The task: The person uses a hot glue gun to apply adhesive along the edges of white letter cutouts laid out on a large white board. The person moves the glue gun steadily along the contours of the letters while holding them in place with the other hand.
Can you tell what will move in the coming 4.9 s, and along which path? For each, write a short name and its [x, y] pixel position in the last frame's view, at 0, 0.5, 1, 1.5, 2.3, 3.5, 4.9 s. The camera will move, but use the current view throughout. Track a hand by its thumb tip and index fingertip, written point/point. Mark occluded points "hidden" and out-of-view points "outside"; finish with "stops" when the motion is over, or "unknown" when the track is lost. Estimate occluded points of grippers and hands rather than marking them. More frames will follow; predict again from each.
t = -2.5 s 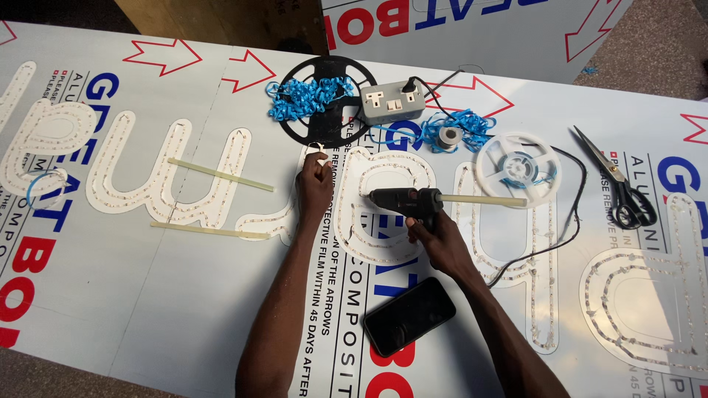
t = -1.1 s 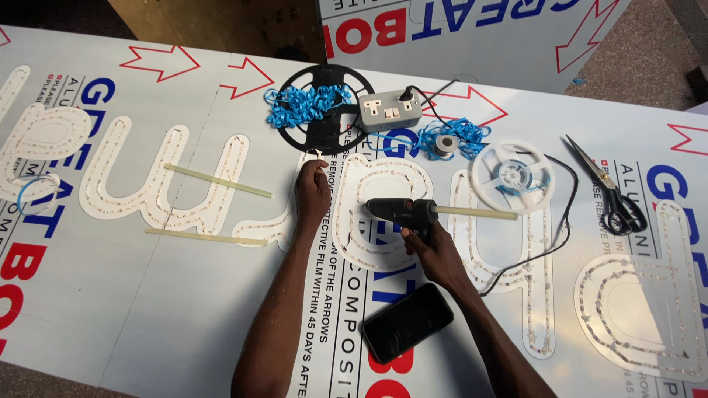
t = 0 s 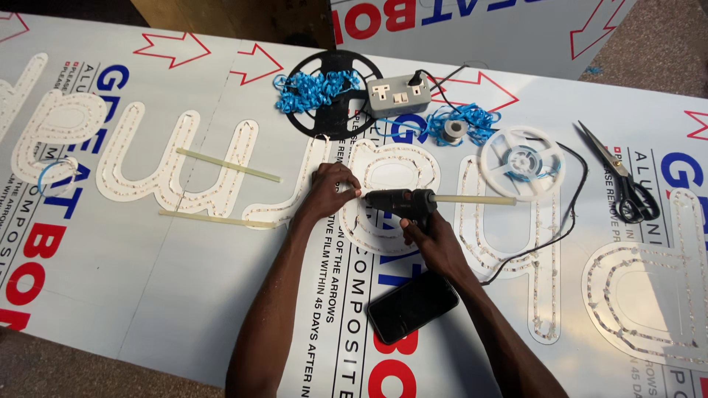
black hot glue gun: [407, 203] [405, 205] [402, 207] [403, 204] [443, 195] [472, 221] [448, 231]
left hand: [360, 194]/[358, 190] [360, 196]/[354, 186] [335, 170]/[343, 164] [334, 169]/[343, 162] [327, 171]/[340, 161] [378, 233]/[379, 237] [347, 228]/[352, 231]
right hand: [400, 218]/[410, 223] [400, 222]/[409, 227] [396, 223]/[406, 228] [397, 221]/[408, 224] [435, 212]/[439, 203] [455, 242]/[459, 232] [435, 255]/[439, 248]

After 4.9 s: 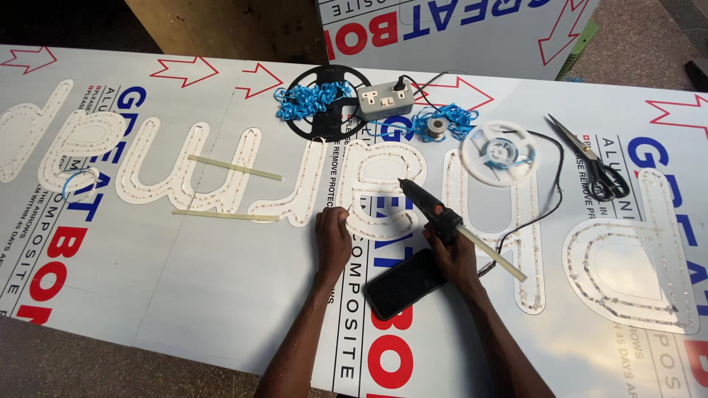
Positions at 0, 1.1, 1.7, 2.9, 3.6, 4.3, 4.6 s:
black hot glue gun: [434, 211] [439, 210] [451, 213] [450, 205] [443, 206] [402, 221] [399, 223]
left hand: [342, 213]/[347, 217] [348, 213]/[354, 212] [387, 167]/[393, 166] [379, 153]/[376, 157] [337, 181]/[341, 177] [340, 194]/[342, 191] [340, 194]/[341, 192]
right hand: [423, 234]/[427, 228] [428, 235]/[433, 226] [434, 230]/[439, 223] [435, 224]/[455, 207] [430, 226]/[446, 209] [401, 239]/[414, 238] [401, 242]/[415, 244]

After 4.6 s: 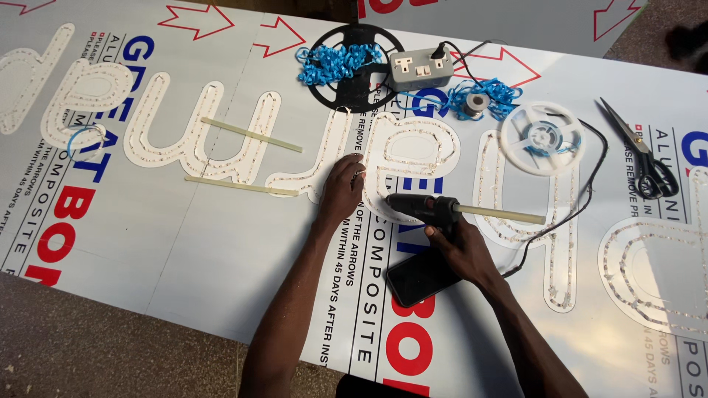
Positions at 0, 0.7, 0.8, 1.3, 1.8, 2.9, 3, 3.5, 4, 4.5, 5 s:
black hot glue gun: [427, 209] [419, 210] [421, 210] [426, 211] [473, 218] [481, 220] [478, 218] [490, 227] [497, 230] [487, 228] [482, 224]
left hand: [363, 172]/[364, 171] [364, 174]/[365, 170] [363, 174]/[364, 171] [364, 173]/[364, 171] [365, 168]/[365, 168] [363, 166]/[365, 167] [364, 166]/[366, 167] [363, 165]/[365, 167] [414, 203]/[415, 183] [433, 214]/[436, 196] [434, 214]/[436, 191]
right hand: [428, 230]/[441, 232] [420, 230]/[436, 235] [419, 228]/[437, 232] [423, 233]/[437, 231] [471, 236]/[476, 238] [478, 235]/[479, 241] [474, 232]/[475, 240] [494, 241]/[489, 245] [497, 236]/[496, 250] [486, 246]/[495, 255] [479, 236]/[488, 242]

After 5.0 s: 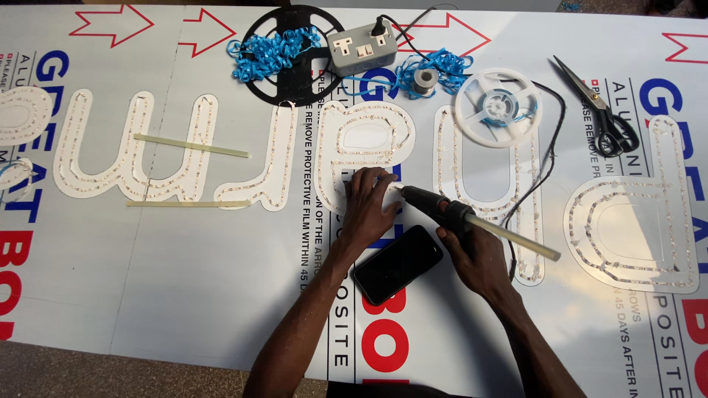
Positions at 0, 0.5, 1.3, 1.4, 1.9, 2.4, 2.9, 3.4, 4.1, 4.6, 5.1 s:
black hot glue gun: [442, 211] [445, 211] [460, 209] [457, 209] [461, 205] [462, 207] [467, 208] [460, 209] [421, 215] [410, 206] [407, 201]
left hand: [398, 203]/[396, 179] [398, 203]/[394, 182] [398, 201]/[389, 184] [399, 200]/[389, 183] [398, 201]/[398, 192] [399, 202]/[397, 190] [387, 193]/[386, 191] [340, 183]/[345, 189] [349, 211]/[351, 209] [339, 207]/[341, 205] [338, 209]/[336, 207]
right hand: [439, 224]/[451, 228] [440, 225]/[454, 236] [460, 221]/[457, 207] [459, 223]/[458, 206] [462, 212]/[452, 224] [466, 216]/[457, 226] [465, 214]/[455, 228] [458, 215]/[451, 232] [425, 230]/[419, 212] [415, 222]/[415, 222] [410, 218]/[415, 229]

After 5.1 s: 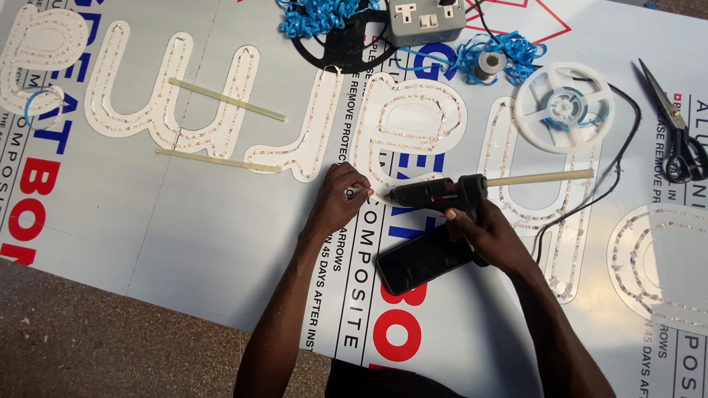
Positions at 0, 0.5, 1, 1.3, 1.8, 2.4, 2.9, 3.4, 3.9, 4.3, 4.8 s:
black hot glue gun: [446, 196] [465, 199] [469, 199] [468, 196] [414, 183] [410, 180] [405, 179] [415, 171] [417, 138] [416, 128] [442, 140]
left hand: [370, 191]/[368, 189] [374, 195]/[367, 190] [373, 211]/[384, 202] [363, 196]/[370, 195] [351, 169]/[348, 167] [344, 158]/[345, 159] [340, 151]/[336, 155] [326, 147]/[334, 140] [331, 132]/[343, 126] [342, 134]/[341, 130] [367, 103]/[365, 90]
right hand: [446, 214]/[448, 226] [463, 213]/[464, 223] [469, 211]/[464, 216] [467, 208]/[463, 210] [412, 201]/[416, 205] [410, 197]/[416, 198] [404, 197]/[410, 199] [413, 190]/[422, 194] [412, 155]/[421, 162] [408, 143]/[420, 154] [438, 153]/[437, 158]

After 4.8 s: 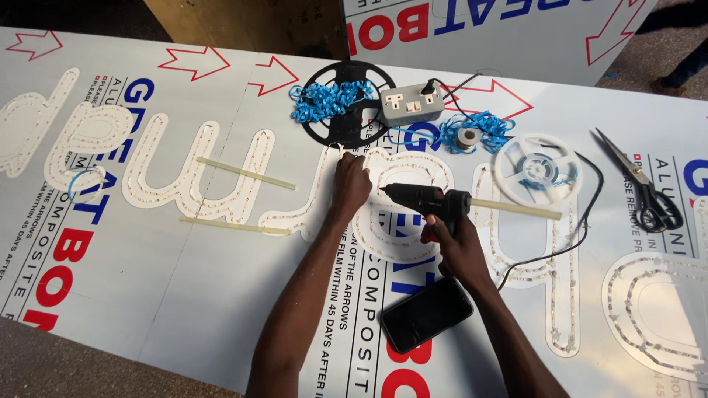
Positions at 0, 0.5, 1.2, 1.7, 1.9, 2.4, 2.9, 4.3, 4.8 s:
black hot glue gun: [431, 202] [453, 204] [458, 203] stops
left hand: [366, 171]/[364, 160] [370, 172]/[367, 163] [368, 169]/[369, 156] [370, 169]/[371, 157] [368, 161]/[370, 159] [370, 159]/[368, 153] [372, 157]/[362, 142] [365, 181]/[365, 182] [364, 184]/[363, 178]
right hand: [428, 214]/[429, 218] [453, 215]/[447, 219] [456, 216]/[451, 218] [461, 213]/[454, 216] [461, 212]/[454, 215] [465, 211]/[458, 210] [461, 210]/[454, 213] stops

